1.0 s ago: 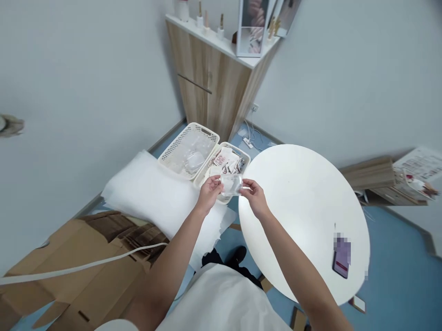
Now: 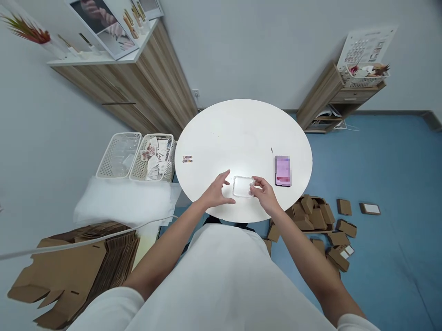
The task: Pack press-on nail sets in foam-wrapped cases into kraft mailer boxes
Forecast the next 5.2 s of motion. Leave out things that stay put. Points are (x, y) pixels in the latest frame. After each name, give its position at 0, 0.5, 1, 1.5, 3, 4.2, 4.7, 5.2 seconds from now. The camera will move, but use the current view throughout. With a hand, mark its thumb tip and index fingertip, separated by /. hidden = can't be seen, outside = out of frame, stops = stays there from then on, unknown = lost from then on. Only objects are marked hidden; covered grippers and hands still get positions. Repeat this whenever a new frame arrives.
clear plastic hinged case: (242, 187) (236, 189) (227, 187) (240, 188) (243, 188) (237, 187) stops
left hand: (234, 205)/(231, 173) (229, 205)/(233, 177) (219, 199)/(225, 177) (236, 201)/(236, 175) (236, 192)/(235, 185) (231, 191)/(232, 185) (233, 193)/(234, 189) (230, 200)/(231, 187)
right hand: (253, 188)/(253, 179) (243, 190)/(245, 182) (229, 203)/(231, 187) (246, 201)/(244, 187) (251, 176)/(248, 178) (244, 195)/(243, 187) (244, 193)/(244, 188) (240, 198)/(249, 190)

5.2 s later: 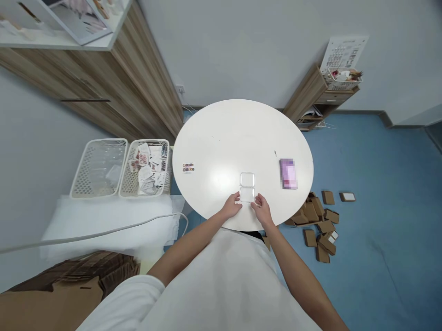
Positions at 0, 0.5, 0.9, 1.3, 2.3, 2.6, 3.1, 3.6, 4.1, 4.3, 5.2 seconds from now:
card of press-on nails: (189, 167) (189, 167) (189, 167) (189, 167) (189, 168) (190, 168) (191, 169) (205, 177) (245, 201) (248, 200) (247, 192)
left hand: (242, 206)/(240, 192) (244, 209)/(238, 194) (243, 209)/(234, 197) (200, 203)/(196, 194) (184, 174)/(186, 163) (182, 172)/(186, 164) (181, 173)/(188, 165) (198, 186)/(199, 169) (237, 209)/(240, 194) (241, 208)/(244, 193) (241, 201)/(243, 187)
right hand: (253, 204)/(259, 194) (253, 203)/(257, 192) (255, 205)/(261, 192) (233, 197)/(235, 181) (196, 174)/(196, 163) (196, 174)/(196, 163) (197, 176)/(195, 162) (209, 185)/(210, 168) (250, 210)/(250, 194) (254, 209)/(254, 193) (252, 202)/(252, 188)

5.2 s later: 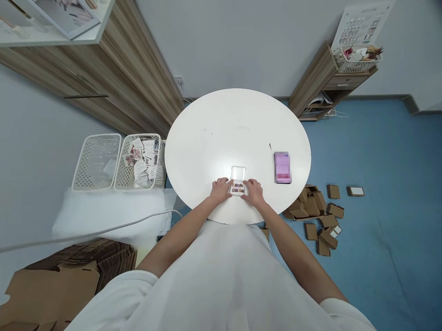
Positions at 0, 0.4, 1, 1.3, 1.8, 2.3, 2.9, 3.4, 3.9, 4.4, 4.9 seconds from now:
clear plastic hinged case: (238, 182) (238, 182) (237, 184) (240, 190) (251, 194) stops
card of press-on nails: (238, 188) (237, 190) (237, 189) (241, 195) (252, 200) (257, 201) (256, 199) (255, 195) stops
left hand: (231, 196)/(233, 182) (230, 200)/(230, 183) (232, 195)/(229, 186) (235, 200)/(233, 192) (244, 202)/(243, 196) (249, 206)/(247, 196) (246, 203)/(244, 196) (242, 196)/(246, 193) (250, 203)/(246, 192) (249, 200)/(245, 194) (247, 199)/(243, 196)
right hand: (243, 197)/(244, 183) (243, 203)/(246, 183) (247, 197)/(249, 184) (248, 199)/(248, 188) (262, 206)/(261, 191) (269, 192)/(264, 184) (267, 186)/(264, 180) (266, 194)/(261, 186) (268, 199)/(266, 189) (266, 201)/(266, 196) (262, 200)/(263, 195)

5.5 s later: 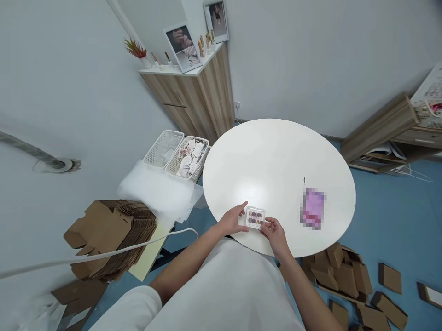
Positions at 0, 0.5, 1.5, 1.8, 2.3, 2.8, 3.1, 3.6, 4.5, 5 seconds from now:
clear plastic hinged case: (255, 218) (225, 195) (217, 167) stops
card of press-on nails: (255, 218) (225, 195) (217, 167) stops
left hand: (249, 233)/(248, 203) (219, 204)/(223, 185) (213, 174)/(214, 163) (213, 175)/(212, 162) (207, 184)/(205, 174) (195, 211)/(195, 205) (183, 217)/(182, 211) (163, 215)/(157, 215) (144, 200)/(152, 199) (155, 206)/(159, 203)
right hand: (263, 225)/(266, 220) (228, 208)/(236, 189) (218, 175)/(224, 162) (217, 176)/(225, 162) (217, 188)/(226, 175) (214, 204)/(214, 199) (203, 207)/(203, 204) (168, 211)/(168, 205) (165, 195)/(169, 191) (163, 181)/(161, 182)

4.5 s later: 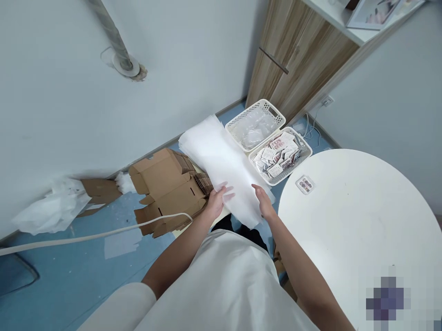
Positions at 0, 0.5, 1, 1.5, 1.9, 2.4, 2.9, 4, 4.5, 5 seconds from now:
clear plastic hinged case: (305, 185) (305, 185) (305, 185) (305, 185) (305, 185) (305, 185) (305, 185) (305, 185) (305, 185) (321, 211)
card of press-on nails: (305, 185) (305, 185) (305, 185) (305, 185) (305, 185) (305, 185) (305, 185) (305, 185) (305, 185) (322, 211)
white foam wrap sheet: (228, 175) (228, 177) (279, 207) (320, 250) (317, 247) stops
left hand: (226, 186)/(228, 183) (232, 197)/(231, 192) (264, 207)/(255, 191) (315, 254)/(313, 233) (310, 243)/(315, 233) (309, 264)/(317, 253) (311, 260)/(318, 246) (298, 213)/(300, 195) (296, 185)/(295, 175) (309, 210)/(312, 202)
right hand: (251, 195)/(249, 187) (257, 179)/(252, 176) (314, 213)/(312, 200) (357, 283)/(366, 273) (338, 282)/(350, 273) (324, 279)/(335, 268) (327, 276)/(337, 265) (327, 240)/(332, 230) (309, 203)/(313, 193) (320, 229)/(327, 219)

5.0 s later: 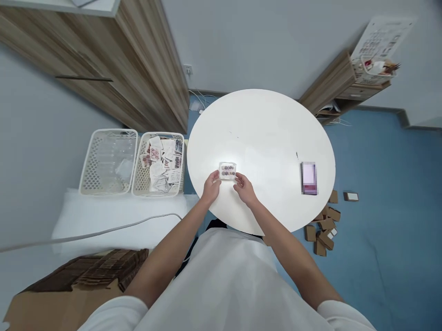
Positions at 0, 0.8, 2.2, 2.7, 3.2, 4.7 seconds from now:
clear plastic hinged case: (227, 171) (265, 195) (267, 204) stops
card of press-on nails: (227, 171) (265, 195) (268, 204) hidden hidden hidden
left hand: (219, 181)/(218, 170) (257, 206)/(256, 193) (257, 219)/(257, 221) (253, 202)/(254, 198) (263, 217)/(268, 206) (262, 209)/(263, 200)
right hand: (235, 186)/(236, 172) (274, 209)/(272, 196) (281, 218)/(277, 221) (283, 205)/(276, 203) (279, 204)/(272, 201) (273, 206)/(268, 199)

